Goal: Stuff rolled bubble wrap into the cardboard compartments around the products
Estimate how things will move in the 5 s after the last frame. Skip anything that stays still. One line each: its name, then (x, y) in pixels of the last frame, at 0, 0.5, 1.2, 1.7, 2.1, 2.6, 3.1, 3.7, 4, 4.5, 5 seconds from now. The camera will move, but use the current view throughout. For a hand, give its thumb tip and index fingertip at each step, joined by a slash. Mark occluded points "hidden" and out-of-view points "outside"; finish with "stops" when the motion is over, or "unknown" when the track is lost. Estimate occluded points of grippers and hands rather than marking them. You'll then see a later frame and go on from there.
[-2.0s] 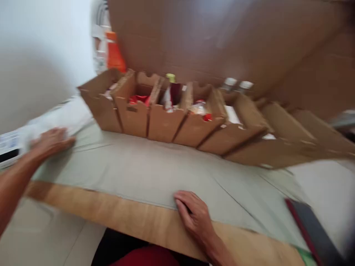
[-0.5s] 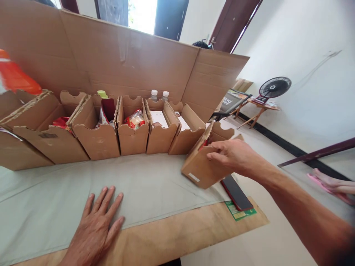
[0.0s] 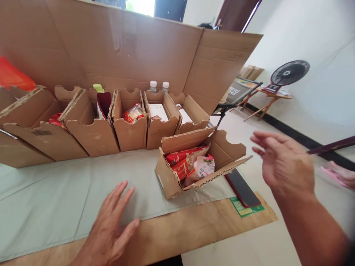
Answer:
cardboard box with red snack packets: (195, 163) (209, 166) (204, 143) (164, 155) stops
bubble wrap strip: hidden hidden hidden hidden hidden hidden hidden (75, 208) (96, 219) (116, 207) (115, 198)
left hand: (131, 217)/(133, 189) (176, 205)/(169, 171) (169, 184)/(167, 162) (177, 198)/(164, 175) unknown
right hand: (262, 135)/(260, 136) (245, 176)/(230, 164) (214, 162)/(211, 160) (203, 183)/(208, 172) unknown

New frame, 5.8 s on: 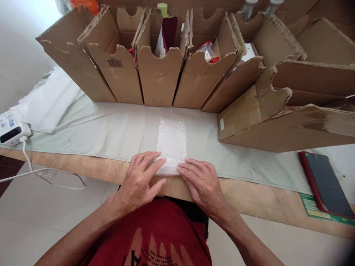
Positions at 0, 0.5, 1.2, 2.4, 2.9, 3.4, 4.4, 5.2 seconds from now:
cardboard box with red snack packets: (286, 112) (286, 112) (286, 112) (286, 112) (286, 112) outside (319, 124) (206, 119)
bubble wrap strip: (171, 148) (173, 146) (169, 145) (183, 172) (303, 194) (348, 124) (254, 128) (169, 134)
left hand: (161, 172)/(165, 160) (162, 154)/(164, 149) (162, 156)/(164, 148) (178, 170)/(172, 147) (303, 126)/(335, 115) (285, 139)/(316, 141) unknown
right hand: (186, 173)/(177, 171) (182, 167)/(179, 162) (182, 162)/(178, 156) (197, 181)/(190, 163) (348, 205)/(318, 195) outside (333, 154)/(326, 148) (236, 150)/(234, 149)

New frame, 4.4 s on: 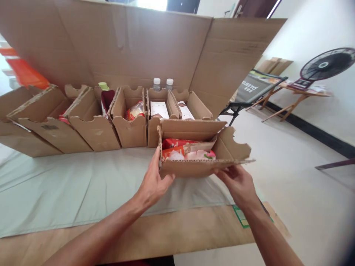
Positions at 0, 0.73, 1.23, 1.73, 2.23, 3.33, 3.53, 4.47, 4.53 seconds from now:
cardboard box with red snack packets: (197, 150) (134, 160) (177, 166) (225, 160) (228, 146) (211, 115) stops
cardboard box with white carton: (190, 108) (190, 108) (190, 108) (190, 108) (190, 108) (190, 119) (192, 126) (180, 179) (172, 170)
bubble wrap strip: (175, 156) (97, 180) (153, 186) (225, 170) (229, 148) hidden hidden hidden hidden
right hand: (212, 168)/(214, 163) (152, 182)/(156, 179) (198, 179)/(199, 170) (237, 174)/(231, 171) (224, 166)/(228, 158) (195, 130)/(191, 124) (203, 138)/(199, 140) unknown

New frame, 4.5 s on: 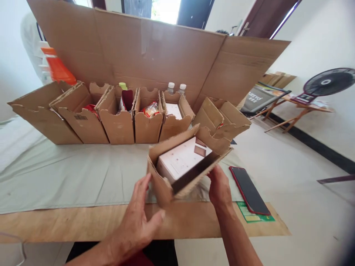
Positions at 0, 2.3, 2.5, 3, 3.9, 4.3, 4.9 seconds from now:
cardboard box with white carton: (186, 164) (168, 136) stops
bubble wrap strip: hidden outside (67, 173) (141, 183) (139, 181) (141, 183) (128, 204)
left hand: (157, 207)/(152, 174) (27, 154)/(32, 156) (102, 173)/(107, 174) (120, 181)/(125, 171) (127, 188)/(136, 183) (96, 183)/(99, 175) (89, 163)/(95, 162)
right hand: (209, 162)/(198, 159) (139, 187)/(141, 180) (115, 197)/(124, 171) (177, 175)/(177, 167) (144, 189)/(136, 183) (188, 183)/(186, 179) (158, 219)/(160, 195)

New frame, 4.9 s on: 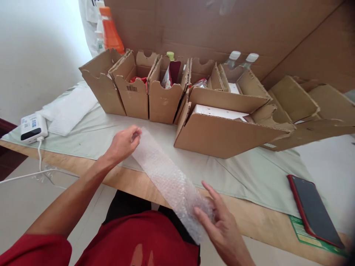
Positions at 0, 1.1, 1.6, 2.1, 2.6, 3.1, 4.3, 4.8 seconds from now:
bubble wrap strip: (169, 181) (161, 154) (159, 156) (158, 153) (159, 155) (157, 161) (172, 182) (311, 111)
left hand: (137, 136)/(141, 136) (147, 173)/(152, 160) (149, 184)/(154, 172) (150, 175)/(152, 166) (150, 164)/(152, 157) (148, 162)/(151, 154) (165, 192)/(176, 182) (191, 125)/(200, 111)
right hand: (199, 204)/(200, 183) (179, 186)/(181, 170) (170, 184)/(161, 183) (168, 181)/(162, 177) (167, 176)/(163, 169) (164, 176)/(160, 167) (180, 183)/(178, 173) (307, 126)/(324, 112)

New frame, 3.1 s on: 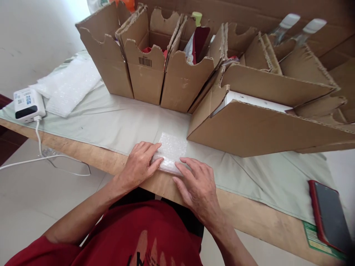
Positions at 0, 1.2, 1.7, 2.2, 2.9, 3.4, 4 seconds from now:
cardboard box with white carton: (262, 115) (262, 115) (264, 118) (267, 122) (263, 123) (260, 122) (267, 118)
bubble wrap strip: (170, 155) (188, 183) outside (319, 99) (229, 94) (222, 101) (229, 97)
left hand: (159, 156)/(162, 146) (178, 191)/(192, 181) (229, 118)/(248, 98) (223, 117)/(233, 114) (224, 116)/(232, 114) (223, 114)/(232, 111) (210, 129)/(203, 93)
right hand: (177, 173)/(173, 163) (198, 185)/(199, 174) outside unknown

